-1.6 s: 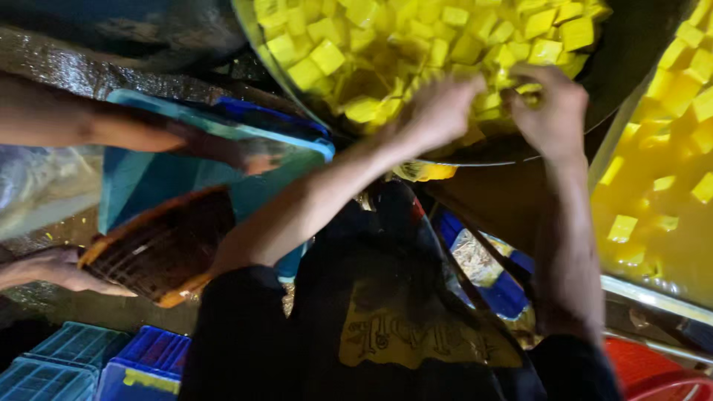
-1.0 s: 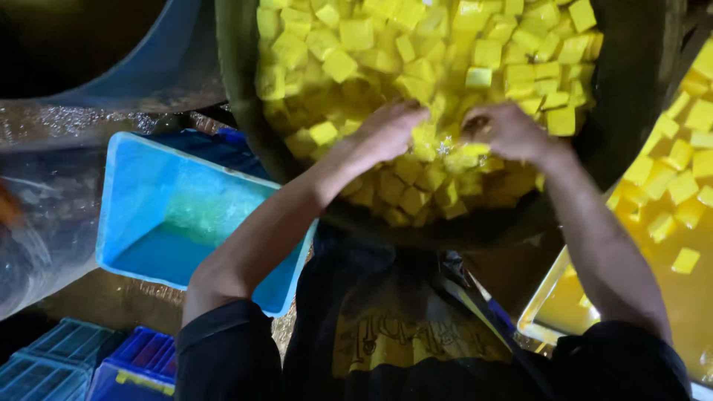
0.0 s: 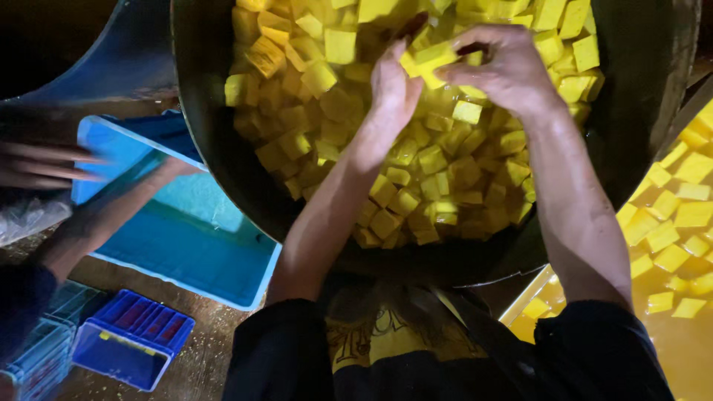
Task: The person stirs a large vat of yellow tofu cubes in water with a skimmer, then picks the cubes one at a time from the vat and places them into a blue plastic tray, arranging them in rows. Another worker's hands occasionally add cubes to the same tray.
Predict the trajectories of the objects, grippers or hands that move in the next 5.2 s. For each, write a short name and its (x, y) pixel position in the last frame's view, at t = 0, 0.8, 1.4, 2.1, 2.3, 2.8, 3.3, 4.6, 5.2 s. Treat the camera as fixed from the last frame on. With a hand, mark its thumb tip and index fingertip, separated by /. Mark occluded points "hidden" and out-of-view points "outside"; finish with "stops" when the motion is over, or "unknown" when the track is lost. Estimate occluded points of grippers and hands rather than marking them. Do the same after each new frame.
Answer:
stack of yellow tofu cubes: (426, 62) (329, 38) (202, 176) (254, 285) (252, 280) (245, 261) (146, 305) (274, 237) (274, 237)
left hand: (404, 38)/(421, 19) (295, 20)/(308, 5) (158, 180)/(165, 150) (253, 244)/(260, 227) (255, 242)/(254, 230) (244, 214)/(245, 187) (145, 289)/(154, 245) (158, 263)/(135, 264) (350, 167)/(353, 151)
right hand: (441, 79)/(447, 51) (468, 102)/(456, 89) (361, 139)/(349, 118) (236, 311)/(219, 300) (241, 310)/(216, 296) (244, 301)/(202, 255) (175, 293)/(160, 268) (280, 264)/(272, 240) (446, 149)/(424, 129)

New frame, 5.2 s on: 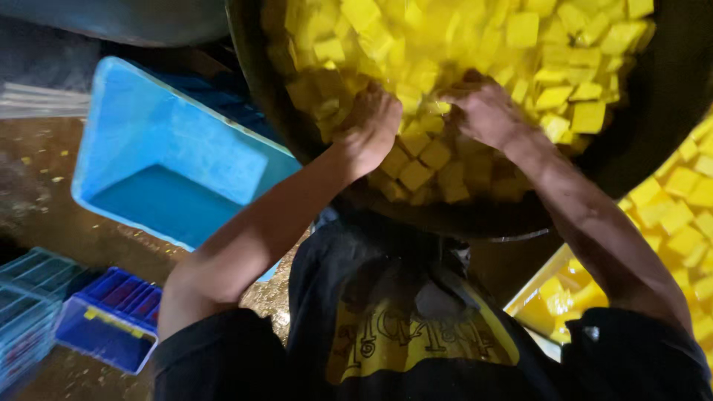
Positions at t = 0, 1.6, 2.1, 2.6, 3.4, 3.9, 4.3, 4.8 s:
stack of yellow tofu cubes: hidden outside (300, 13) (205, 109) (241, 206) (304, 179) (252, 197) (252, 197)
left hand: (366, 132)/(369, 116) outside outside (177, 100)/(187, 82) (248, 178)/(262, 148) (264, 220)/(278, 208) (245, 192)/(249, 179) (398, 125)/(392, 127)
right hand: (466, 120)/(444, 99) (469, 44)/(472, 16) (472, 46)/(461, 12) (400, 77)/(390, 53) (242, 240)/(201, 190) (308, 195)/(308, 158) (265, 191)/(258, 162) (409, 151)/(393, 136)

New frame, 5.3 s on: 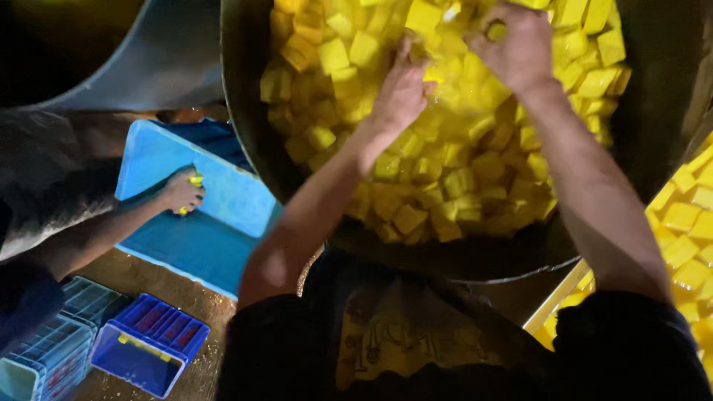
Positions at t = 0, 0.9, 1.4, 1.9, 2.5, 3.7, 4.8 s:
stack of yellow tofu cubes: (431, 74) (443, 69) (356, 97) (243, 134) (272, 202) (295, 251) (295, 251)
left hand: (431, 89)/(433, 66) (423, 38)/(441, 25) unknown
right hand: (469, 43)/(472, 27) (452, 44)/(454, 39) (473, 83)/(460, 74) (387, 131)/(386, 114) (295, 202)/(280, 186) (267, 229)/(271, 212) (441, 129)/(434, 113)

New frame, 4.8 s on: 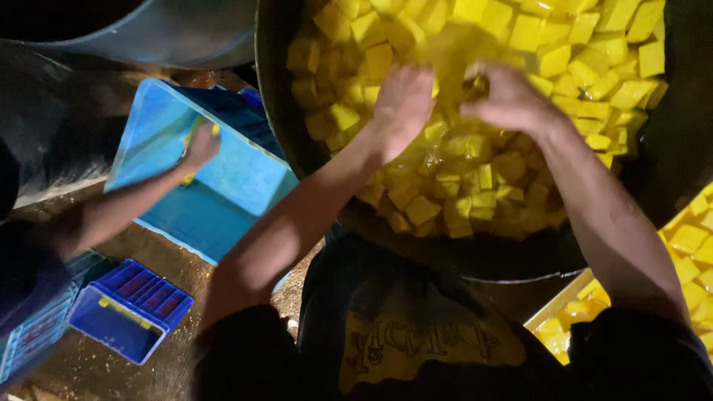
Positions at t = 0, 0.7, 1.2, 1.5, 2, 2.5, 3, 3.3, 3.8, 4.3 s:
stack of yellow tofu cubes: hidden (398, 18) (439, 29) (456, 34) (382, 49) (279, 71) (277, 147) (283, 183) (317, 173) (298, 191)
left hand: (425, 94)/(425, 88) (402, 7)/outside outside (429, 5)/outside unknown
right hand: (471, 109)/(465, 90) (444, 38)/(442, 9) (455, 43)/(466, 18) (461, 29)/(471, 15) (477, 104)/(453, 88) (403, 58)/(402, 47) (283, 177)/(274, 154) (259, 216)/(237, 168) (305, 195)/(311, 173) (287, 197)/(282, 175)

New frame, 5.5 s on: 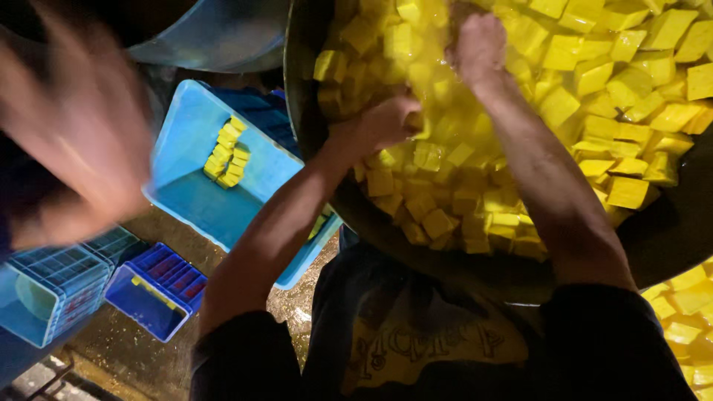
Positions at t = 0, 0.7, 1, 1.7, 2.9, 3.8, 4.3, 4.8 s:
stack of yellow tofu cubes: (419, 120) (480, 65) (484, 63) (372, 61) (293, 206) (311, 220) stops
left hand: (418, 131)/(420, 109) (468, 28)/(490, 14) (459, 35)/(475, 26) (337, 36)/(349, 22) (293, 209)/(316, 183) (314, 180)/(312, 164) (459, 157)/(462, 153) (447, 105)/(457, 92)
right hand: (433, 29)/(441, 22) (497, 54)/(506, 35) (512, 46)/(508, 61) (449, 59)/(465, 56) (279, 211)/(287, 205) (337, 224)/(334, 202) (509, 162)/(490, 143) (482, 27)/(497, 7)

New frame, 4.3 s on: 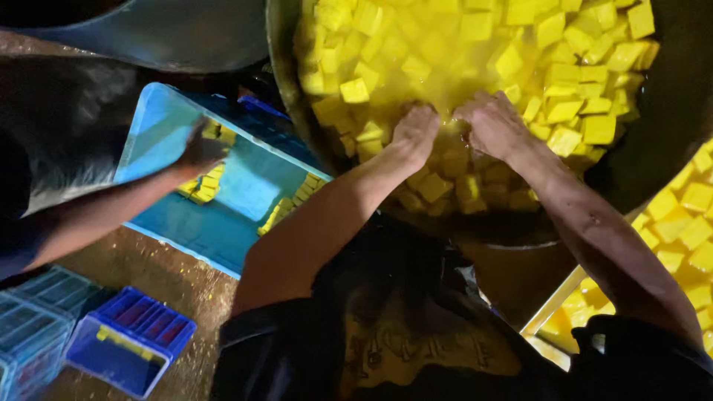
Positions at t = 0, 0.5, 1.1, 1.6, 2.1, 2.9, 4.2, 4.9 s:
stack of yellow tofu cubes: hidden (410, 94) (443, 33) (439, 41) (364, 7) (304, 136) (290, 179) (309, 178)
left hand: (427, 134)/(429, 131) (407, 85)/(414, 72) (425, 3)/outside (407, 9)/outside outside (268, 123)/(269, 92) (277, 206)/(290, 197) (442, 139)/(438, 139)
right hand: (475, 131)/(454, 116) outside (467, 29)/(469, 4) (451, 30)/(451, 20) (444, 68)/(449, 57) (323, 151)/(315, 130) (283, 184)/(284, 164) (477, 171)/(465, 159)

